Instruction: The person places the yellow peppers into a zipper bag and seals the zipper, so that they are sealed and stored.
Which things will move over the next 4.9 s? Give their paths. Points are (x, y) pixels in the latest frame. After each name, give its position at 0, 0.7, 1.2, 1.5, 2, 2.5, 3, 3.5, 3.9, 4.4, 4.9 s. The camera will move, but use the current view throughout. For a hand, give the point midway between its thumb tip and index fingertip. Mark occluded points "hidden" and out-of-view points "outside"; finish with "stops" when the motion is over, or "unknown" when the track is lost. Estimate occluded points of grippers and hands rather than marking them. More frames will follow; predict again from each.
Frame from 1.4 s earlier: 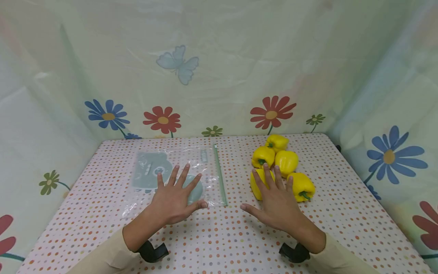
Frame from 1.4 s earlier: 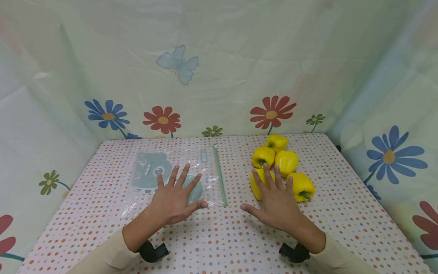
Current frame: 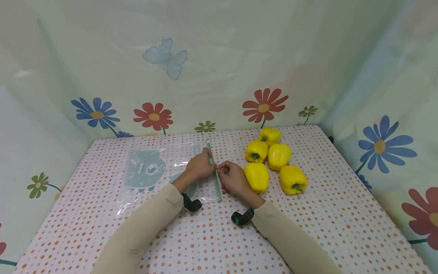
yellow bell pepper: (257, 177) (257, 177) (257, 177) (257, 177) (257, 177) (257, 177) (257, 176) (254, 177) (251, 178) (251, 179) (237, 167)
left hand: (223, 160) (214, 159) (199, 146) (187, 148) (191, 156) (193, 158) stops
right hand: (227, 171) (221, 174) (222, 174) (223, 174) (222, 175) (228, 175) (273, 168) (269, 174) (267, 174) (267, 177) (254, 164)

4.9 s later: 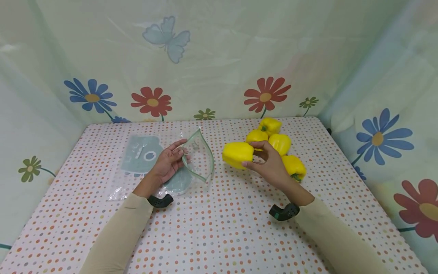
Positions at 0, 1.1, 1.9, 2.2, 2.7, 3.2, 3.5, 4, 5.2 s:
yellow bell pepper: (237, 155) (203, 149) (197, 154) stops
right hand: (255, 153) (222, 145) (210, 150) (210, 149) (209, 150) (204, 148) (207, 148) (251, 159) (303, 167)

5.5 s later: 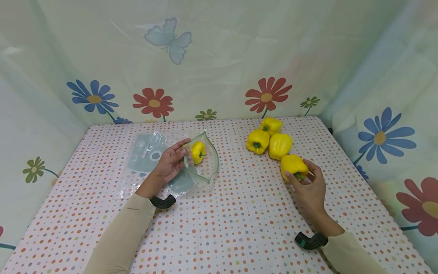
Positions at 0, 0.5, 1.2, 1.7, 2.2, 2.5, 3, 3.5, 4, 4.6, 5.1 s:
yellow bell pepper: (294, 167) (294, 165) (264, 157) (230, 153) (206, 161) (205, 167) (203, 169) (196, 170) (193, 170) stops
right hand: (306, 166) (306, 162) (279, 155) (246, 150) (221, 156) (221, 162) (218, 167) (215, 168) (212, 167) stops

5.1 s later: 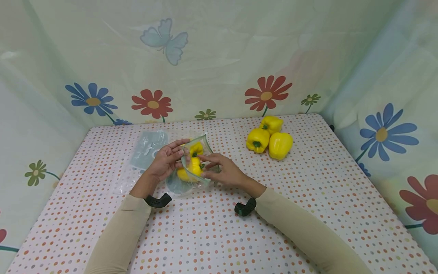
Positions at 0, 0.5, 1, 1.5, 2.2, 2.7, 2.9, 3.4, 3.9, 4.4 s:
yellow bell pepper: (280, 145) (280, 145) (281, 143) (280, 148) (280, 153) (279, 154) (280, 155) (280, 155) (276, 152) (258, 145)
right hand: (211, 165) (256, 141) (302, 130) (304, 138) (299, 149) (299, 148) (298, 148) (299, 149) (295, 147) (279, 145)

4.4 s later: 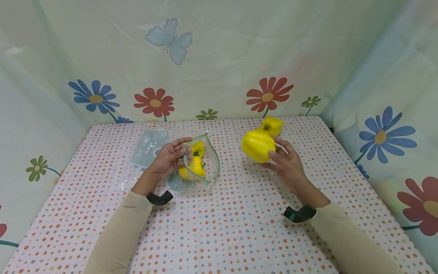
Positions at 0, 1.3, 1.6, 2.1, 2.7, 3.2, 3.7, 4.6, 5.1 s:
yellow bell pepper: (259, 145) (216, 161) (214, 161) (214, 161) (218, 162) (215, 163) (210, 162) (208, 158) (207, 158)
right hand: (280, 145) (235, 156) (233, 156) (231, 157) (235, 156) (232, 158) (227, 157) (229, 155) (225, 156)

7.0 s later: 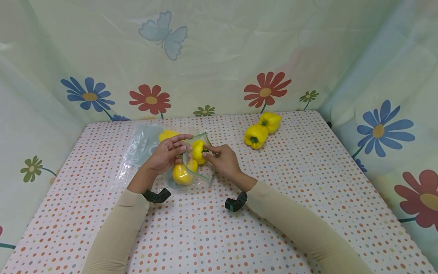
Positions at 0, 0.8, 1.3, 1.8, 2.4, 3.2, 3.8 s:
right hand: (213, 150) (246, 146) (283, 130) (269, 133) (273, 133) (270, 137) (271, 136)

